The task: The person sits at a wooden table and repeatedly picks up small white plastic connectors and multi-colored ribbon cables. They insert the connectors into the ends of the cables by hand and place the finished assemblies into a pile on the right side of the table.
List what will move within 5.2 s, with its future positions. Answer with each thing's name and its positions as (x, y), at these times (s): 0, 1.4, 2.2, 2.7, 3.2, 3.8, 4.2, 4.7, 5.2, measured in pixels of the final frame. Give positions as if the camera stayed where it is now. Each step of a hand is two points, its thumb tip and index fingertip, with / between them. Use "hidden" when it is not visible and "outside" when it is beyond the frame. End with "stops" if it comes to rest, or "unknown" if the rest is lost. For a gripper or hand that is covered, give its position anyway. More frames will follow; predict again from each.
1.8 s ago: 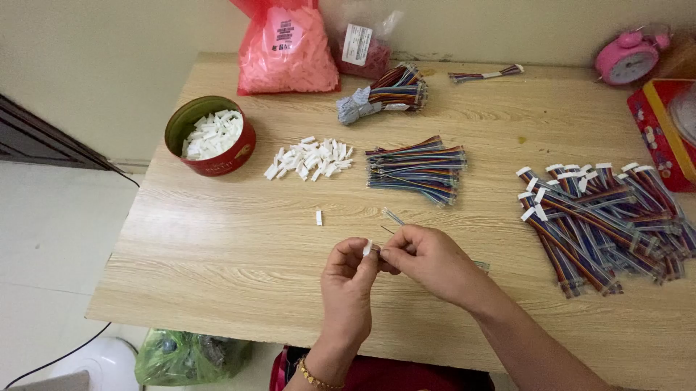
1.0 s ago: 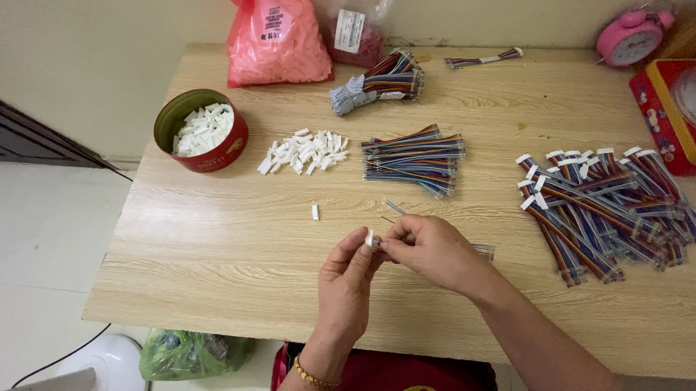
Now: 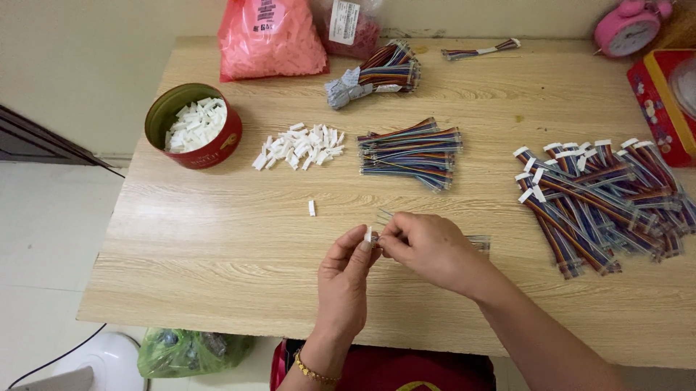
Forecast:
white plastic connector: (368, 235) (373, 234) (371, 235) (373, 241) (368, 237) (365, 236) (359, 233) (361, 236) (351, 231)
multicolored ribbon cable: (430, 241) (439, 245) (432, 241) (436, 245) (433, 245) (431, 241) (420, 225) (424, 233) (409, 207)
left hand: (365, 245)/(366, 229) (369, 245)/(372, 231) (366, 246)/(368, 231) (372, 254)/(374, 238) (364, 246)/(370, 233) (358, 243)/(367, 239) (349, 237)/(361, 230) (357, 244)/(365, 233) (349, 237)/(353, 222)
right hand: (381, 240)/(390, 242) (385, 243)/(395, 243) (389, 250)/(392, 255) (388, 249)/(394, 257) (382, 247)/(392, 257) (378, 254)/(378, 235) (378, 255)/(378, 242) (377, 251)/(384, 246) (390, 267)/(392, 257)

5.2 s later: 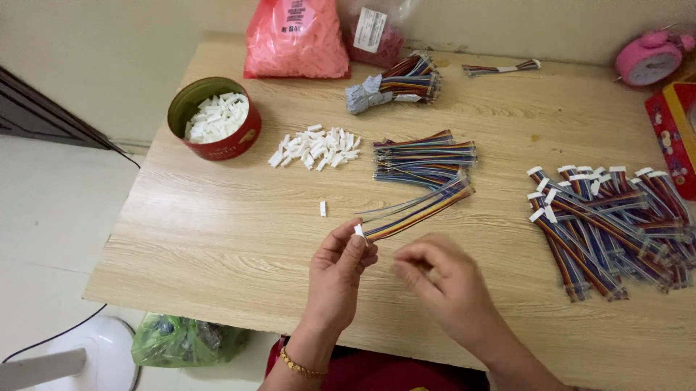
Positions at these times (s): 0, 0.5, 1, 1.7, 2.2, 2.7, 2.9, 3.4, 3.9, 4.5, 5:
white plastic connector: (359, 231) (375, 238) (374, 241) (373, 240) (378, 247) (386, 255) (383, 256) (380, 257) (382, 271) (349, 241) (333, 236)
multicolored ribbon cable: (419, 213) (448, 229) (451, 228) (448, 234) (425, 274) (435, 278) (442, 273) (447, 276) (448, 291) (407, 255) (390, 251)
left hand: (357, 238)/(361, 223) (375, 248)/(378, 230) (376, 251)/(378, 234) (372, 249)/(377, 233) (372, 252)/(384, 239) (379, 261)/(387, 249) (378, 263)/(386, 259) (376, 264)/(382, 260) (379, 278)/(385, 277) (341, 244)/(351, 242) (329, 239)/(335, 233)
right hand: (398, 270)/(400, 261) (398, 251)/(391, 255) (393, 253)/(390, 252) (395, 252)/(388, 255) (395, 272)/(392, 257) (389, 271)/(392, 278) (389, 270)/(390, 266) (387, 276)/(395, 274) (385, 286)/(393, 289) (455, 250)/(460, 237) (439, 248)/(440, 256)

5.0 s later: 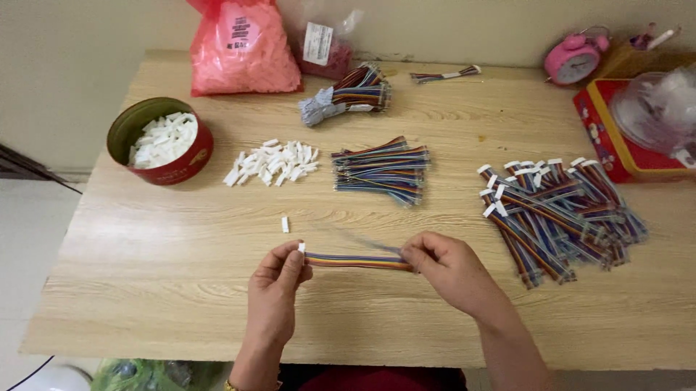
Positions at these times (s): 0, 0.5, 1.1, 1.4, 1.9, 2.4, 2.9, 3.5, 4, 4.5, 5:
white plastic connector: (301, 250) (285, 241) (306, 245) hidden hidden hidden hidden (351, 273) stops
multicolored ribbon cable: (359, 261) (344, 245) (360, 256) (376, 259) (378, 270) (383, 284) (382, 291) (393, 292) (380, 285) (382, 285) (389, 282)
left hand: (297, 254)/(303, 246) (383, 264)/(368, 251) (361, 247)/(362, 257) (327, 238)/(334, 241) (360, 255)/(367, 261) (342, 249)/(364, 253) (360, 259)/(365, 266) (348, 276)/(354, 276) (340, 267)/(353, 270) stops
right hand: (405, 253)/(407, 261) (392, 252)/(385, 256) (396, 251)/(391, 255) (428, 256)/(426, 261) (372, 263)/(367, 254) (380, 268)/(381, 271) (376, 269)/(371, 272) (380, 264)/(380, 269) (369, 278)/(377, 282) stops

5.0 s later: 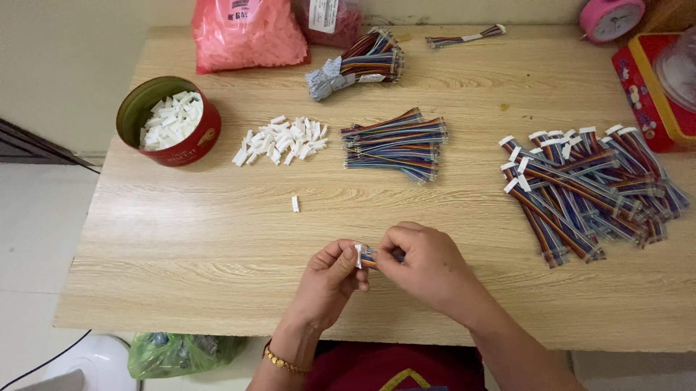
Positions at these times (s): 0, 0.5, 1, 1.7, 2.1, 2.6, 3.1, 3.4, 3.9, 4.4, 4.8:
white plastic connector: (358, 255) (358, 255) (359, 253) (362, 251) (364, 254) (367, 252) (370, 253) (367, 254) (368, 257) (380, 255) (381, 253)
multicolored ribbon cable: (400, 262) (400, 263) (398, 266) (410, 265) (403, 272) (412, 265) (417, 262) (416, 263) (422, 261) (418, 268) (439, 267)
left hand: (352, 249)/(362, 252) (355, 247)/(366, 257) (358, 250)/(370, 255) (362, 250)/(371, 259) (363, 254)/(372, 258) (365, 253)/(373, 253) (369, 251)/(377, 253) (367, 250)/(376, 252) (369, 253)/(377, 259) stops

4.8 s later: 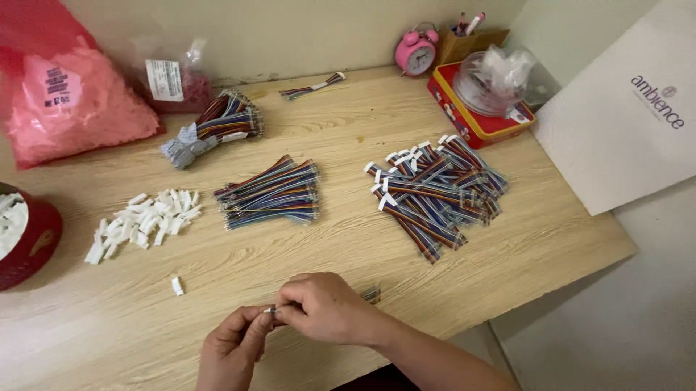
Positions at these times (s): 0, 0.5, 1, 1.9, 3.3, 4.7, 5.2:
white plastic connector: (269, 311) (301, 283) (325, 253) (362, 203) stops
multicolored ribbon cable: (324, 305) (340, 285) (362, 258) (397, 216) stops
multicolored ribbon cable: hidden hidden hidden hidden (273, 156) (219, 271) (220, 272)
left hand: (267, 316)/(275, 312) (279, 318)/(281, 300) (274, 320)/(270, 304) (253, 317)/(253, 271) (293, 296)/(296, 277) (252, 279)/(265, 282) (245, 276)/(261, 282)
right hand: (279, 316)/(284, 311) (302, 285)/(309, 288) (325, 183)/(313, 165) (253, 376)/(218, 347) (302, 166)/(298, 155) (280, 268)/(274, 276) (280, 270)/(272, 277)

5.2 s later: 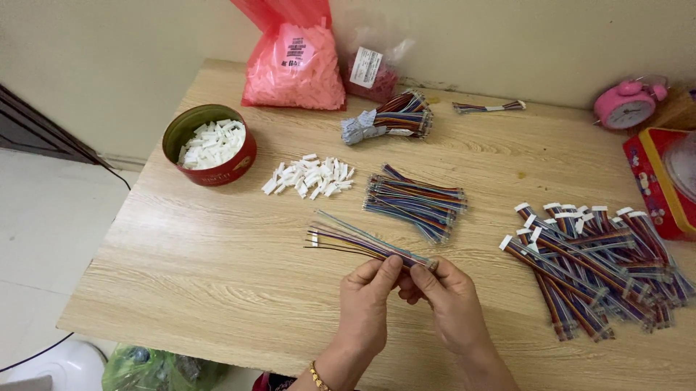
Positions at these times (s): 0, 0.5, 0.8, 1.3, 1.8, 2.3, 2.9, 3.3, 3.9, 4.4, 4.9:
multicolored ribbon cable: (372, 245) (373, 245) (374, 243) (400, 258) (423, 279) (424, 283) stops
left hand: (396, 260)/(407, 272) (400, 262)/(407, 273) (396, 258)/(405, 271) (346, 235)/(359, 237) (392, 261)/(397, 264) (401, 270)/(408, 272) (397, 271)/(403, 275) (398, 270)/(405, 276) (395, 271)/(400, 273) stops
right hand: (420, 269)/(407, 271) (420, 269)/(408, 273) (420, 271)/(409, 275) (447, 276)/(438, 282) (405, 274)/(405, 257) (411, 274)/(404, 275) (409, 275)/(402, 276) (410, 276)/(402, 280) (408, 278)/(401, 282) stops

